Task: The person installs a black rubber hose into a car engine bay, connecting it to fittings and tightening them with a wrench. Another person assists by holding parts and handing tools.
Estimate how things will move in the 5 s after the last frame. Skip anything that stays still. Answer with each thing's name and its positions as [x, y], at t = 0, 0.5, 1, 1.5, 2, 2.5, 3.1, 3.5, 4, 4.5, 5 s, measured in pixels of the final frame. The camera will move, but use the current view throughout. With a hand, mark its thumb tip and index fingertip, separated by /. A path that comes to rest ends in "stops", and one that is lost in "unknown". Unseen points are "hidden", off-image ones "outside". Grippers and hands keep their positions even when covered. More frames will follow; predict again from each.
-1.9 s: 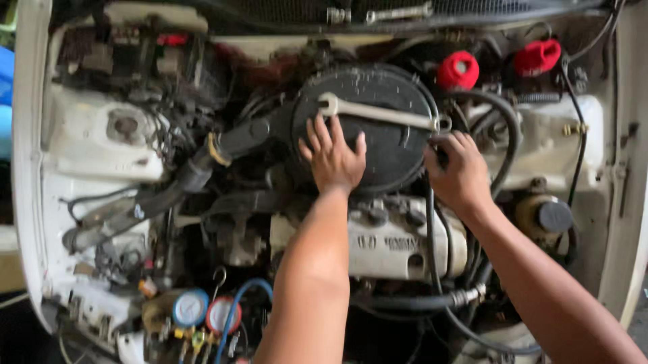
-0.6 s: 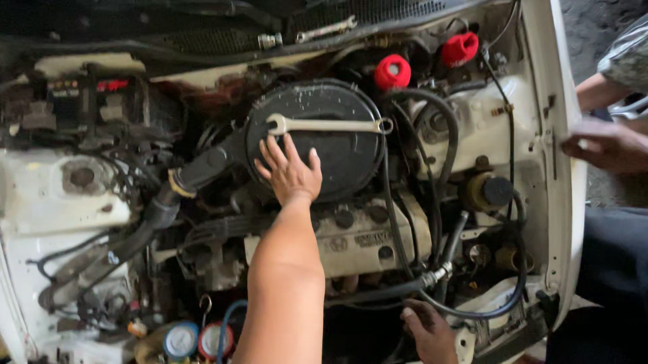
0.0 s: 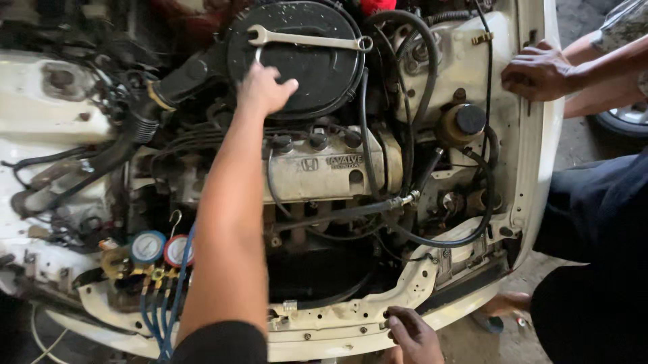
large silver combination wrench: [310, 40] [310, 40] [310, 40] [310, 40] [312, 53] [320, 68] stops
left hand: [296, 85]/[275, 68] [291, 311]/[291, 299] [236, 221]/[236, 212] [303, 69]/[272, 35] [299, 84]/[275, 49] [299, 91]/[277, 62] stops
right hand: [394, 319]/[391, 311] [392, 295]/[389, 286] [295, 221]/[310, 190] [292, 151]/[314, 118] [318, 45]/[332, 28] [303, 7]/outside outside outside outside outside [307, 65]/[312, 47]

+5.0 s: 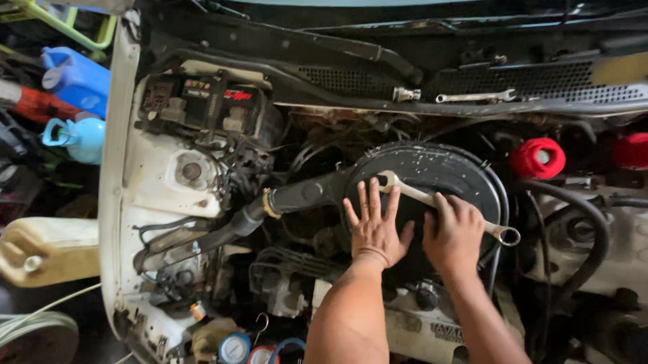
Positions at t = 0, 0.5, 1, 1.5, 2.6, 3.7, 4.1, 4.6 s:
left hand: [411, 225]/[394, 184] [412, 221]/[395, 180] [422, 212]/[404, 172] outside outside outside outside outside
right hand: [433, 208]/[444, 191] [426, 214]/[433, 196] outside outside outside [450, 346]/[452, 346] [456, 346]/[459, 342] outside

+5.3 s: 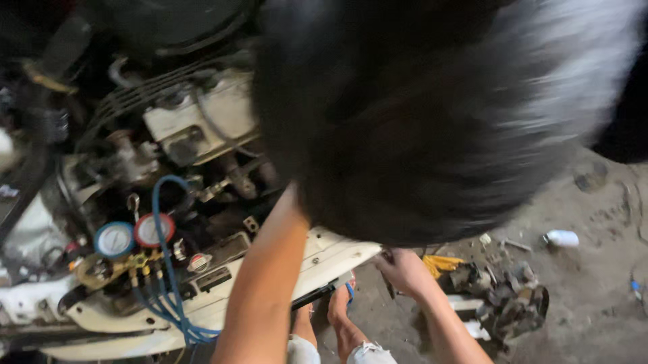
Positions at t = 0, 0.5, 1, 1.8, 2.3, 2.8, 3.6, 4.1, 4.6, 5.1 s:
black rubber hose with metal end fittings: hidden hidden [305, 188] [293, 186] [301, 184] [302, 189] [304, 144] hidden hidden hidden
left hand: [354, 149]/[346, 129] [314, 168]/[305, 152] [321, 201]/[316, 188] [327, 212]/[323, 203] [325, 201]/[318, 188] [328, 207]/[327, 196] [340, 241]/[334, 234] [538, 245]/[524, 236] outside outside
right hand: [380, 258]/[386, 240] [383, 234]/[383, 230] [384, 218]/[384, 209] [386, 209]/[381, 209] [393, 215]/[397, 204] [396, 206]/[389, 209] [440, 334]/[435, 333] outside outside outside

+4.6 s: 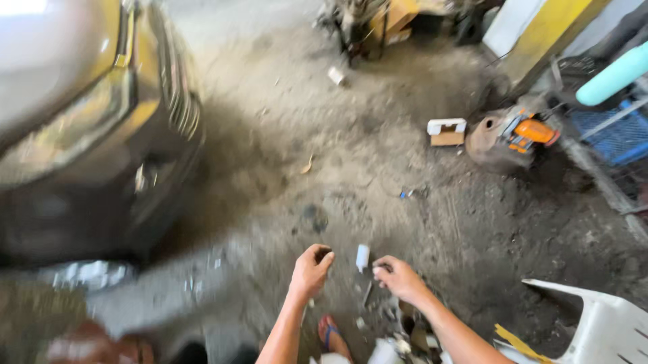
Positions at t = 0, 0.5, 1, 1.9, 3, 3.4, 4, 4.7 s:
left hand: [332, 254]/[328, 249] [298, 138]/[295, 140] [255, 45]/[255, 48] outside outside outside outside outside
right hand: [374, 267]/[373, 265] [376, 144]/[376, 151] [311, 13]/[314, 21] outside outside outside outside outside

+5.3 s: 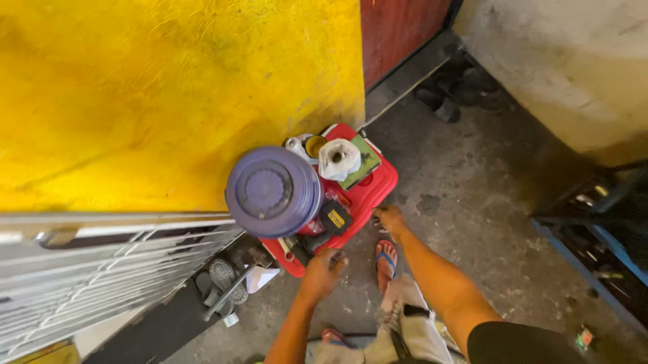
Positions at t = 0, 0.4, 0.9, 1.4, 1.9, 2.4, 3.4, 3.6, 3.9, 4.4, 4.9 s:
small dark parts drawer: [364, 195] [367, 174] [371, 177] [366, 162] [365, 159] [365, 166] hidden hidden hidden hidden hidden
left hand: [348, 258]/[342, 250] [368, 212]/[361, 194] [362, 220]/[357, 209] [364, 217]/[356, 209] [364, 217]/[356, 212] [365, 218]/[358, 211] outside outside outside outside unknown
right hand: [367, 202]/[366, 205] [361, 180]/[359, 181] [377, 196]/[381, 194] [358, 181]/[360, 172] [363, 177]/[361, 167] [379, 177]/[374, 178] outside outside outside outside unknown

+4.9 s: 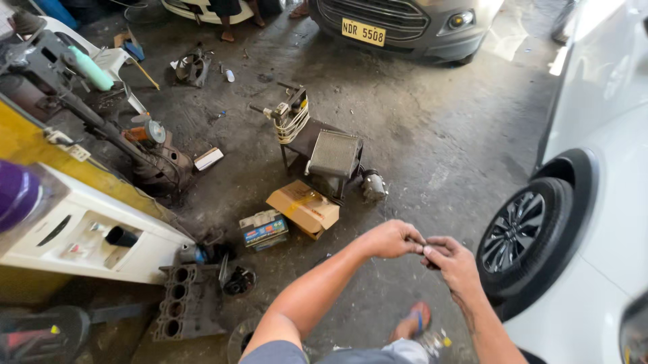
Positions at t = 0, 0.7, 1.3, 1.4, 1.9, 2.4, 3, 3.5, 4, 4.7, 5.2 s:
small rubber O-ring: [422, 248] [403, 101] [347, 25] [330, 19] [256, 17] outside outside outside hidden hidden outside
left hand: [419, 251]/[420, 243] [401, 102]/[400, 102] [349, 20]/[347, 23] [332, 13]/[329, 17] [254, 11]/[254, 16] outside outside outside outside outside outside
right hand: [426, 246]/[426, 239] [406, 102]/[403, 103] [350, 30]/[348, 32] [332, 23]/[330, 25] [259, 19]/[257, 22] outside outside outside outside outside outside

